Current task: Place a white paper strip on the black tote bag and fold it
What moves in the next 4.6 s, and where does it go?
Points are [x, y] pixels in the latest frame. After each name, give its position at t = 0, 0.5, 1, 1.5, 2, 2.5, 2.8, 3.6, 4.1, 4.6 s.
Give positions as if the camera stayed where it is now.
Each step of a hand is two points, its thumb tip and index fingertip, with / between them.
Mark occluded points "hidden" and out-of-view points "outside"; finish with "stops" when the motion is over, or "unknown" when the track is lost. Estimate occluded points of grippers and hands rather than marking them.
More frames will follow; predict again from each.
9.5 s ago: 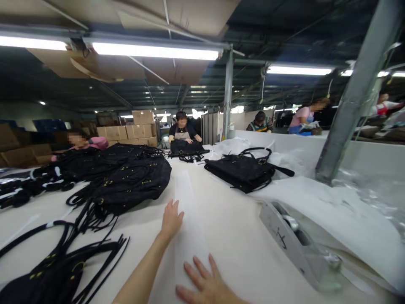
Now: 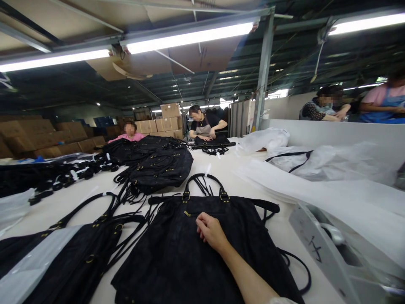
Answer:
black tote bag: [206, 252] [205, 243] [210, 215] [208, 212] [207, 209] [208, 210] [205, 212] [205, 260] stops
white paper strip: hidden hidden hidden hidden hidden hidden hidden [203, 180] [197, 242] [198, 251]
right hand: [197, 222]/[198, 227] [195, 224]/[195, 229] [222, 185]/[220, 190] [221, 183]/[222, 186] [218, 178]/[215, 177] [231, 178]/[231, 181] [209, 194]/[207, 196] [205, 175]/[205, 174] [217, 283]/[196, 269] [215, 302]/[199, 276]

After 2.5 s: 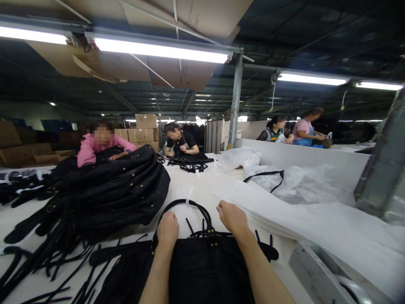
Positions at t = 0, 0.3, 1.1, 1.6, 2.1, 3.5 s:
black tote bag: [191, 272] [187, 273] outside stops
white paper strip: hidden hidden [184, 216] outside outside outside
left hand: [184, 219]/[182, 219] [177, 227]/[171, 216] [174, 207]/[174, 203] outside outside unknown
right hand: [218, 208]/[218, 212] [190, 234]/[187, 237] [188, 212]/[186, 207] outside outside unknown

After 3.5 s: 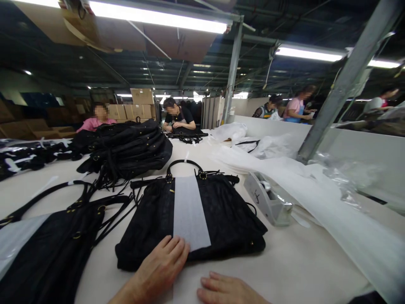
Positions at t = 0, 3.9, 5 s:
white paper strip: [190, 213] [190, 204] [189, 211]
piece of clear tape: hidden [289, 210] [197, 197]
left hand: [183, 259]/[191, 246] [197, 238]/[200, 221] [201, 244]/[203, 222]
right hand: outside/[200, 302] [297, 224]/[300, 226] [197, 201]/[197, 202]

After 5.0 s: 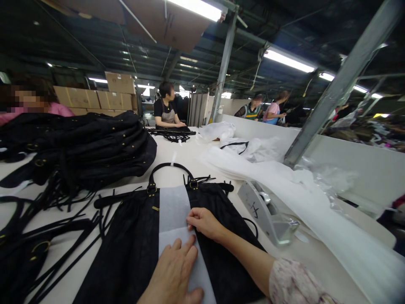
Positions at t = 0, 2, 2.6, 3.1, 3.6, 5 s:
white paper strip: [178, 238] [178, 230] [181, 242] [179, 236] [180, 237] [178, 218]
piece of clear tape: hidden [291, 218] [259, 264] [164, 231] [164, 231] hidden
left hand: [196, 295]/[196, 253] [193, 284]/[192, 252] [193, 293]/[190, 256] [189, 279]/[192, 257] [187, 271]/[189, 267] [151, 302]/outside
right hand: [188, 220]/[188, 223] [285, 209]/[293, 214] [251, 259]/[253, 259] [163, 225]/[163, 227] [164, 225]/[164, 226] [120, 264]/[87, 267]

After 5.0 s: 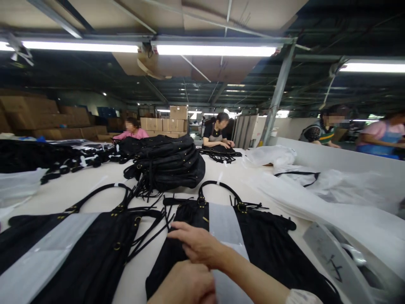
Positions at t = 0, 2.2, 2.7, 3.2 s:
black tote bag: [231, 252] [246, 234] [245, 229] [245, 236]
left hand: [211, 291]/[208, 298] [305, 274]/[329, 289] [324, 281]/[349, 297] [324, 273]/[330, 267]

